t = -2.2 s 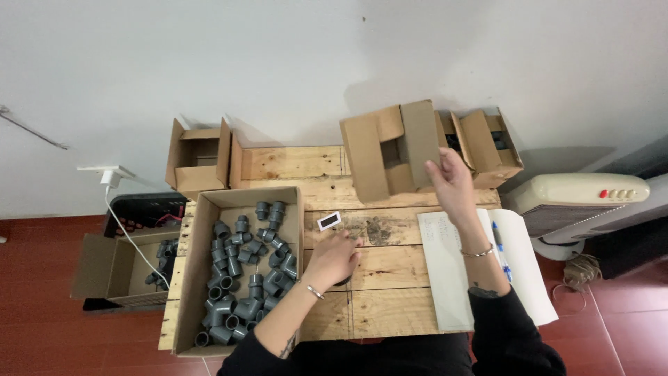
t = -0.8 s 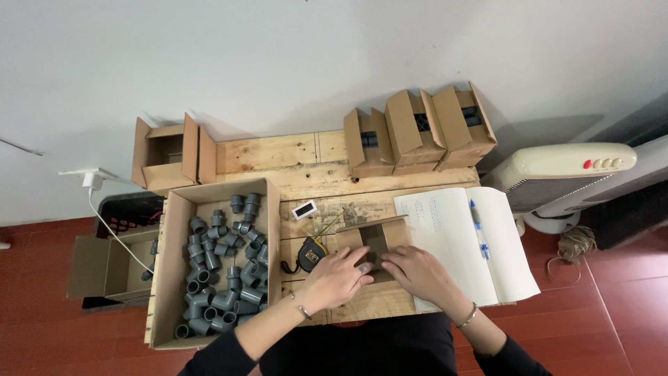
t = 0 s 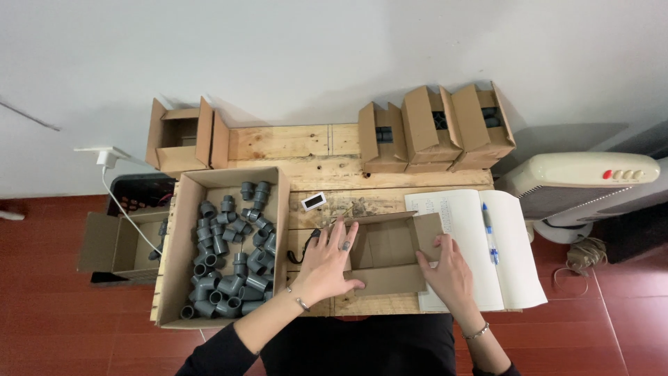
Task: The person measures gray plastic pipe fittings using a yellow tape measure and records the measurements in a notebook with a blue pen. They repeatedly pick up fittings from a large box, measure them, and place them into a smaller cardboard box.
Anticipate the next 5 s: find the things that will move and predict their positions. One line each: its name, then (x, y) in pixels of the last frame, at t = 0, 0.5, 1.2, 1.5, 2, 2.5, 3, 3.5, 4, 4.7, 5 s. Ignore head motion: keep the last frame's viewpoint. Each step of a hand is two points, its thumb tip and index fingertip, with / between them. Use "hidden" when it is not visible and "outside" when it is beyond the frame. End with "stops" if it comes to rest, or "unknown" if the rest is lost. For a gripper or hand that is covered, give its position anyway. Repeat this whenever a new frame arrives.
yellow and black tape measure: (314, 239) (314, 239) (314, 239) (317, 242) (321, 246) (351, 262) stops
gray plastic pipe fitting: (259, 238) (265, 232) (276, 221) (356, 234) (387, 219) (391, 204) (390, 202) (389, 203) (390, 203) (383, 201) (385, 201)
left hand: (366, 289)/(357, 223) (309, 239)/(307, 229) (284, 230)/(284, 214) (350, 239)/(346, 227) (333, 268)/(326, 237) (366, 274)/(364, 241) (368, 271)/(361, 234) stops
right hand: (419, 254)/(435, 247) (388, 257)/(386, 243) (371, 251)/(364, 236) (353, 245)/(352, 222) (381, 230)/(386, 208) (384, 217)/(384, 194) stops

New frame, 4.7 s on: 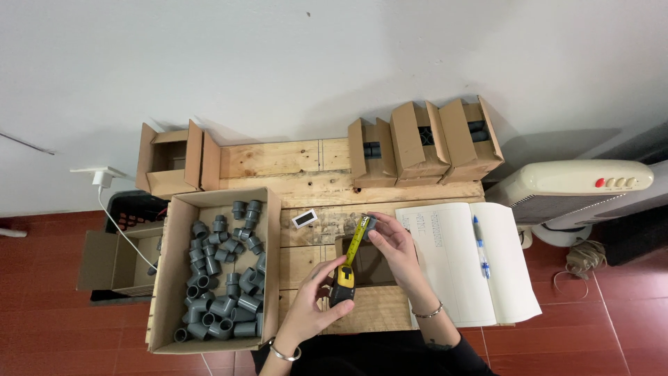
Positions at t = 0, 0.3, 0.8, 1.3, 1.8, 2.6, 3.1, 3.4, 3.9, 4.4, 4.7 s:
right hand: (370, 233)/(368, 214) (372, 233)/(369, 214) (372, 234)/(369, 215) (372, 233)/(370, 215) (383, 227)/(376, 212) (381, 229)/(372, 217) (378, 230)/(370, 217) (377, 230)/(370, 218) (370, 236)/(370, 216) stops

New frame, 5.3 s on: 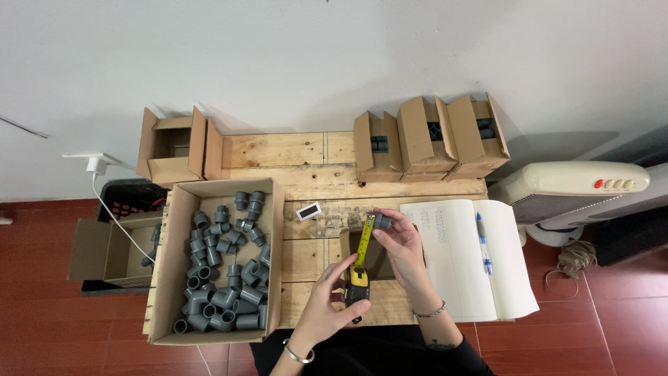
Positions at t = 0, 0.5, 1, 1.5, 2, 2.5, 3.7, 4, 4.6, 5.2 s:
yellow and black tape measure: (357, 285) (358, 286) (360, 288) (359, 287) (360, 287) (360, 288) (322, 261) (315, 265) stops
gray plastic pipe fitting: (381, 221) (382, 220) (386, 223) (386, 224) (386, 224) (386, 225) (377, 245) (366, 256) (354, 271) (354, 274)
left hand: (370, 300)/(358, 255) (370, 300)/(360, 255) (371, 303)/(362, 258) (372, 302)/(361, 257) (372, 302)/(363, 257) (371, 303)/(362, 257) (335, 266)/(329, 242) (364, 279)/(358, 262) (364, 283)/(349, 256) (364, 277)/(350, 245)
right hand: (375, 234)/(380, 212) (377, 232)/(380, 212) (381, 232)/(382, 213) (379, 231)/(382, 213) (379, 231)/(383, 214) (379, 232)/(382, 214) (370, 249)/(372, 243) (363, 254)/(372, 252) (357, 263)/(359, 256) (486, 239)/(485, 216)

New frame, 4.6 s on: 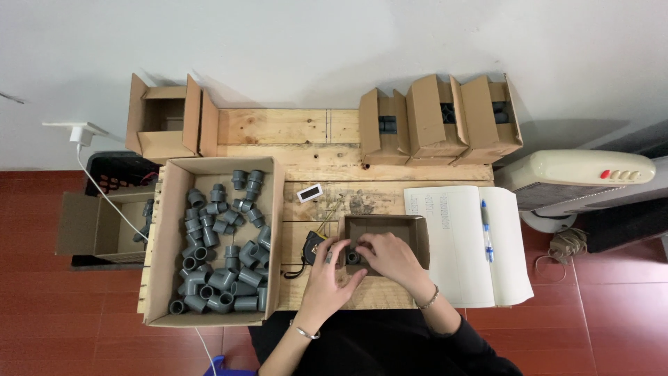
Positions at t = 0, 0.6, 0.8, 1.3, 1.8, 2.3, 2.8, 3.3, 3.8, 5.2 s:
yellow and black tape measure: (314, 249) (314, 249) (314, 249) (314, 249) (314, 249) (314, 249) (314, 249) (314, 249) (314, 249) (331, 253)
blue pen: (486, 231) (492, 226) (493, 229) (464, 220) (460, 222) (489, 228) stops
gray plastic pipe fitting: (232, 217) (232, 217) (232, 217) (232, 217) (232, 217) (232, 217) (232, 217) (236, 212) (240, 206) (384, 216)
left hand: (366, 271)/(350, 243) (366, 266)/(352, 232) (365, 267)/(352, 232) (366, 267)/(351, 231) (367, 265)/(352, 230) (365, 266)/(351, 230) (364, 269)/(353, 234) (235, 230)/(234, 218) (257, 220)/(251, 208) (347, 259)/(338, 231)
right hand: (358, 249)/(359, 242) (488, 229)/(489, 205) (495, 223)/(485, 213) (443, 217)/(441, 218) (440, 217)/(442, 220) (476, 219)/(477, 208) (504, 231)/(484, 212) (453, 226)/(440, 219) (426, 224)/(413, 218) (379, 225)/(384, 206)

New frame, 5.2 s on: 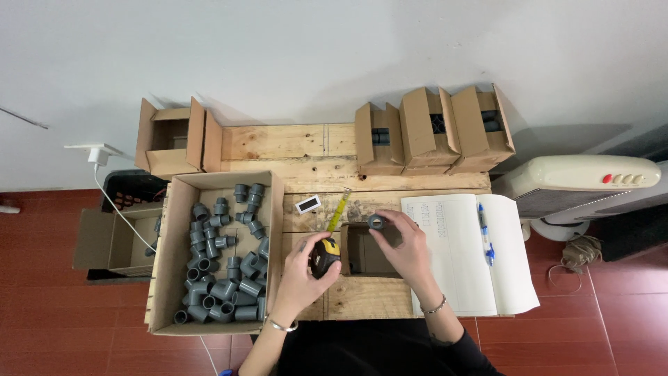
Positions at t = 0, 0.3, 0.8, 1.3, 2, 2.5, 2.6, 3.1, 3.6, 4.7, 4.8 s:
yellow and black tape measure: (325, 258) (341, 274) (342, 274) (342, 275) (343, 275) (344, 275) (345, 275) stops
left hand: (340, 264)/(332, 238) (350, 287)/(351, 249) (353, 287)/(351, 250) (353, 287)/(351, 250) (354, 289)/(352, 251) (354, 288)/(352, 249) (355, 288)/(353, 249) stops

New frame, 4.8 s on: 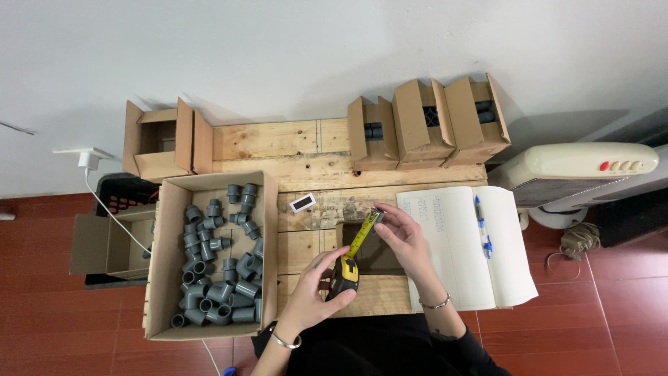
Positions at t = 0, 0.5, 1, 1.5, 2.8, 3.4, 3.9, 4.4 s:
right hand: (376, 227)/(375, 206) (389, 217)/(382, 212) (389, 215)/(376, 211) (390, 216)/(377, 212) (378, 225)/(382, 205) stops

